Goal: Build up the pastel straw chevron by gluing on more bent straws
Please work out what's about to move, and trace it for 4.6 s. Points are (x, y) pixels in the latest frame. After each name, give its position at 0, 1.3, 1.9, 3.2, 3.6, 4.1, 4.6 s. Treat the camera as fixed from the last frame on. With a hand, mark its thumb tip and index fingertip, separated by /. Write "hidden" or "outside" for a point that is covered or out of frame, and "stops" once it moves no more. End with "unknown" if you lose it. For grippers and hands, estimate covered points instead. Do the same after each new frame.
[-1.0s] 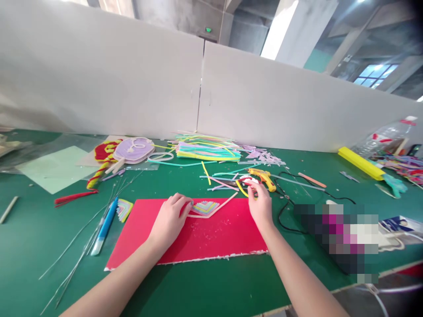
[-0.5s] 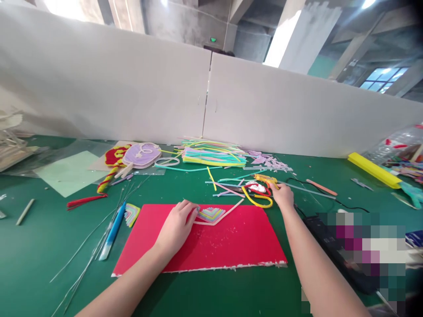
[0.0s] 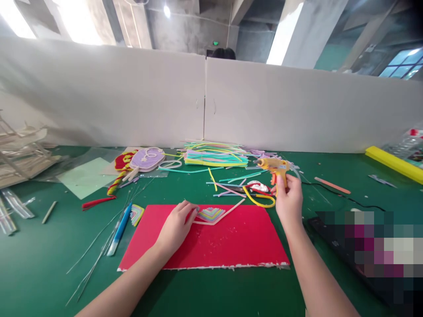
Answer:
yellow hot glue gun: (275, 168) (248, 186) (246, 187) (245, 188) (247, 187) (249, 186) (251, 184)
pastel striped straw chevron: (210, 214) (209, 187) (211, 189) (211, 190) (212, 191) stops
left hand: (197, 210)/(200, 211) (212, 189)/(212, 186) (211, 190)/(215, 187) (211, 190)/(216, 189) (212, 191)/(216, 190) (215, 192)/(217, 191) (215, 193)/(218, 193)
right hand: (278, 177)/(279, 175) (241, 198)/(249, 192) (244, 198)/(247, 196) (245, 198)/(246, 192) (247, 198)/(248, 192) (249, 196)/(250, 192) (251, 195)/(253, 193)

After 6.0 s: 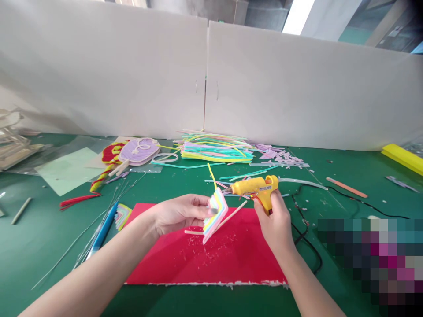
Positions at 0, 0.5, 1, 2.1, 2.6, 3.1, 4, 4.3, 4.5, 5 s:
yellow hot glue gun: (258, 188) (260, 186) (272, 190) stops
pastel striped straw chevron: (215, 212) (221, 223) (207, 206) (205, 224) (205, 225) (206, 226) (207, 227) (205, 228) (206, 227) (202, 228)
bent pale peach straw: (215, 230) (215, 230) (215, 230) (210, 240) (209, 241) (210, 238) (210, 240) (211, 240) (209, 241) (203, 242)
left hand: (219, 215)/(220, 215) (226, 227)/(221, 226) (207, 210)/(205, 211) (206, 225)/(202, 223) (206, 225)/(205, 223) (205, 225)/(206, 224) (206, 224)/(209, 221) (202, 219)/(205, 223) (193, 235)/(195, 237) (188, 238)/(189, 239)
right hand: (257, 199)/(259, 194) (257, 196)/(261, 197) (270, 194)/(278, 191) (226, 226)/(225, 228) (228, 226)/(223, 228) (227, 256)/(214, 240) (227, 256)/(213, 243) (230, 255)/(217, 243) (224, 244)/(218, 241) (200, 239)/(199, 236)

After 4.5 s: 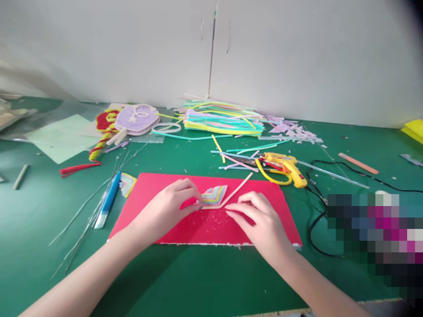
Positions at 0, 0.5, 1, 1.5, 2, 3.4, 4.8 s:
bent pale peach straw: (221, 206) (211, 207) (212, 208) (221, 207) (225, 207) (221, 201) (209, 208)
left hand: (201, 202)/(202, 204) (195, 205)/(196, 206) (194, 205)/(196, 206) (212, 204)/(214, 199) (218, 205)/(219, 199) (213, 204)/(216, 203) (196, 199)/(197, 200)
right hand: (233, 211)/(226, 208) (207, 207)/(206, 203) (208, 206)/(207, 203) (246, 190)/(239, 189) (238, 192)/(236, 196) (229, 199)/(227, 198) (227, 200)/(226, 200)

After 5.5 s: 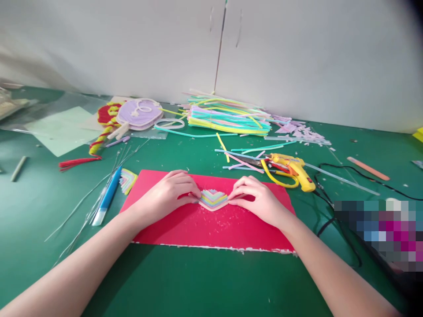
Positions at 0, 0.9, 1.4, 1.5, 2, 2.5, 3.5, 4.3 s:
left hand: (199, 198)/(200, 199) (192, 193)/(192, 197) (203, 202)/(206, 203) (204, 203)/(208, 204) (207, 204)/(209, 205) (210, 206)/(212, 207) (215, 208)/(219, 209) (213, 203)/(217, 204)
right hand: (232, 201)/(230, 201) (232, 200)/(230, 201) (235, 199)/(232, 200) (234, 200)/(231, 200) (231, 201)/(228, 201) (221, 206)/(218, 206) (224, 203)/(221, 203) (224, 203)/(221, 204)

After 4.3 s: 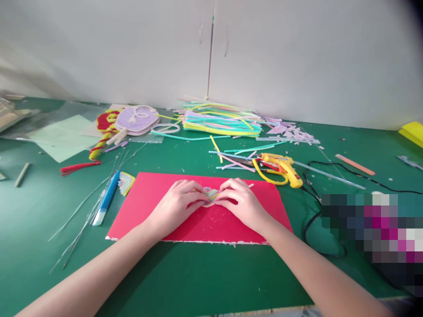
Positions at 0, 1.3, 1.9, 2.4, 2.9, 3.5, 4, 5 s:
left hand: (206, 201)/(210, 202) (191, 184)/(193, 187) (207, 205)/(210, 203) (195, 202)/(199, 199) (194, 199)/(196, 199) (193, 196)/(196, 199) (190, 195)/(193, 198) (187, 192)/(188, 195)
right hand: (217, 200)/(215, 201) (221, 198)/(219, 173) (217, 199)/(214, 200) (223, 197)/(220, 197) (222, 196)/(220, 197) (223, 196)/(220, 197) (225, 196)/(222, 197) (228, 193)/(225, 195)

